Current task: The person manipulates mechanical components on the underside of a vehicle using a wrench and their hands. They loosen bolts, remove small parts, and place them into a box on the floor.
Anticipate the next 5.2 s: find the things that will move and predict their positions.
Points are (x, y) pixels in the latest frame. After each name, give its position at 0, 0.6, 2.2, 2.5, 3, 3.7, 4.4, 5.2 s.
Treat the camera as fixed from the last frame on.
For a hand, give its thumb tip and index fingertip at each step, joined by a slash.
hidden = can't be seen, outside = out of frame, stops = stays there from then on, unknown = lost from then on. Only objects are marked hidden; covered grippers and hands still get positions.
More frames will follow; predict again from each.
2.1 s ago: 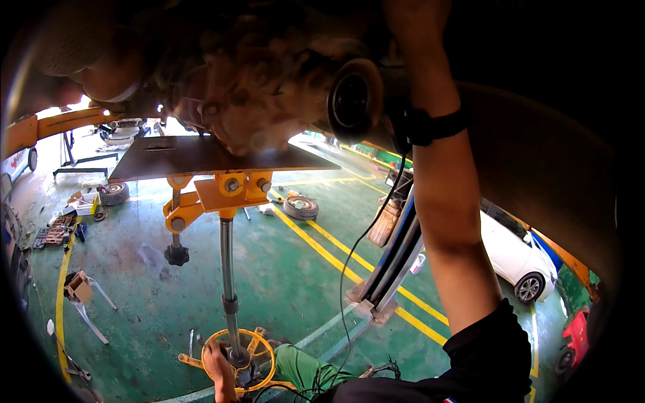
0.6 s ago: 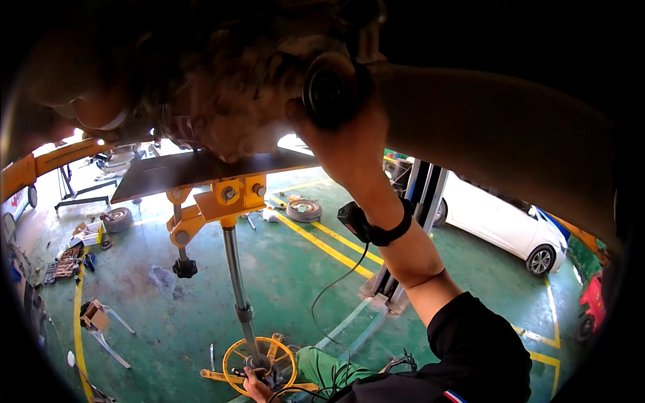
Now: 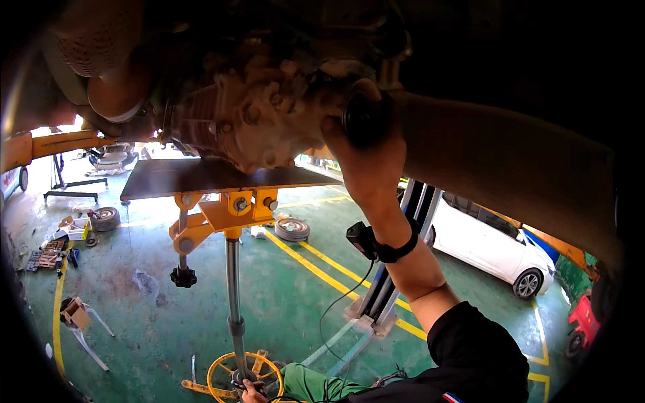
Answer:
ratchet wrench: (243, 385) (249, 387) outside hidden hidden hidden hidden hidden
left hand: (253, 378)/(258, 380) (254, 377)/(262, 380) outside unknown

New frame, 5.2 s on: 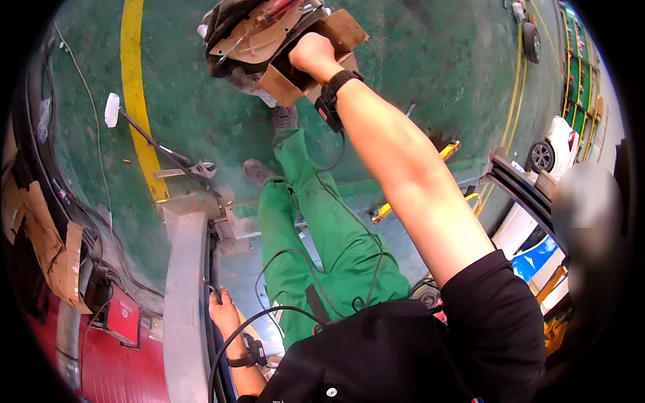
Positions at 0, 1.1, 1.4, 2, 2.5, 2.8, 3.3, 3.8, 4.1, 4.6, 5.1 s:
ratchet wrench: (215, 292) (240, 171) (232, 179) (229, 181) (227, 192) (224, 202) (231, 192) (231, 193) (227, 228) (225, 317) (191, 296)
long brass-colored bolt: hidden (285, 159) (268, 165) (264, 164) (265, 174) (262, 184) (274, 174) (296, 166) (318, 200) (309, 292) (273, 263)
small flange nut: hidden hidden hidden hidden hidden hidden (325, 50) (336, 132) (372, 171) (356, 268) (312, 238)
left hand: (223, 294)/(225, 293) (267, 180)/(264, 174) (257, 185)/(253, 184) (253, 183)/(251, 185) (253, 197)/(250, 197) (251, 207)/(248, 207) (260, 196)/(257, 195) (270, 198)/(268, 198) (284, 238)/(277, 230) (271, 316)/(267, 309) (245, 292)/(233, 279)
right hand: (297, 53)/(303, 52) (301, 156)/(295, 147) (316, 49)/(315, 47) (305, 61)/(304, 63) (297, 58)/(300, 61) (310, 51)/(311, 46) (327, 49)/(332, 41) (347, 140)/(329, 119) (384, 179)/(366, 150) (363, 272)/(358, 265) (314, 124)/(313, 145)

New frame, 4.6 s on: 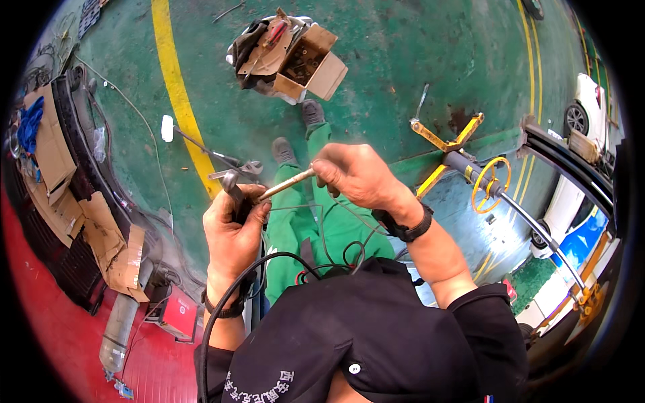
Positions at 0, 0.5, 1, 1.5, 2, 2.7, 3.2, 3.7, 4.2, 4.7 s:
ratchet wrench: (236, 195) (222, 194) (219, 210) (214, 211) (207, 234) (193, 254) (189, 260) (196, 251) (245, 236) (293, 214)
long brass-colored bolt: (286, 184) (271, 175) (259, 184) (260, 185) (253, 210) (235, 229) (229, 234) (246, 232) (311, 242) (342, 243)
small flange nut: (315, 169) (294, 159) (274, 166) (278, 166) (273, 190) (252, 209) (244, 214) (269, 215) hidden hidden
small metal bracket: hidden hidden hidden (315, 67) (339, 103) (335, 110) (335, 94) hidden hidden hidden
left hand: (264, 201)/(260, 192) (253, 192)/(247, 185) (248, 204)/(243, 202) (246, 206)/(241, 201) (236, 233)/(234, 225) (221, 252)/(218, 242) (215, 257)/(212, 248) (228, 253)/(227, 244) (277, 249)/(277, 242) (314, 224)/(315, 230)
right hand: (315, 167)/(322, 173) (291, 99)/(303, 116) (306, 78)/(306, 78) (331, 73)/(321, 71) (366, 111)/(342, 107) (363, 126)/(339, 118) (340, 92)/(331, 91) (309, 184)/(302, 165) (342, 239)/(348, 234) (371, 254)/(366, 250)

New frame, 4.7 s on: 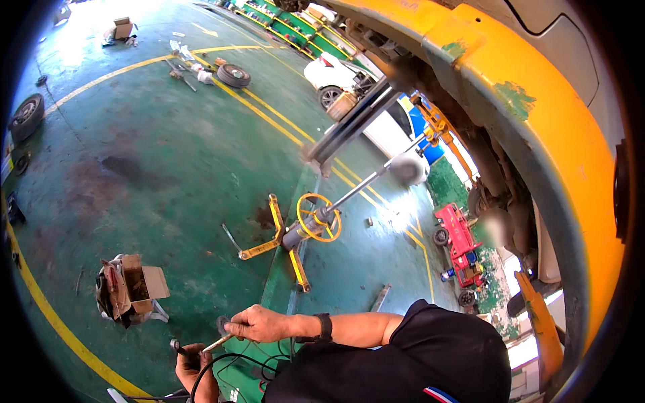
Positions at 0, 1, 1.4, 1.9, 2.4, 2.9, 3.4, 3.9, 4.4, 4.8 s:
ratchet wrench: (181, 352) (266, 285) (285, 253) (327, 242) (369, 251) (391, 243) (395, 211) (398, 200) (416, 191) (428, 187)
long brass-colored bolt: (217, 344) (294, 293) (309, 264) (342, 257) (382, 259) (401, 249) (402, 216) (402, 200) (413, 190) (422, 182)
left hand: (193, 347)/(203, 352) (283, 292)/(277, 292) (295, 258)/(291, 268) (336, 256)/(334, 253) (375, 256)/(373, 259) (397, 248)/(393, 249) (401, 214)/(397, 217) (401, 202)/(398, 201) (417, 192)/(415, 188) (427, 186)/(427, 181)
right hand: (227, 331)/(235, 335) (309, 288)/(311, 298) (328, 261)/(324, 266) (356, 261)/(352, 265) (392, 259)/(388, 261) (408, 247)/(405, 248) (406, 215)/(404, 216) (404, 196)/(403, 197) (410, 187)/(411, 190) (418, 178)/(418, 181)

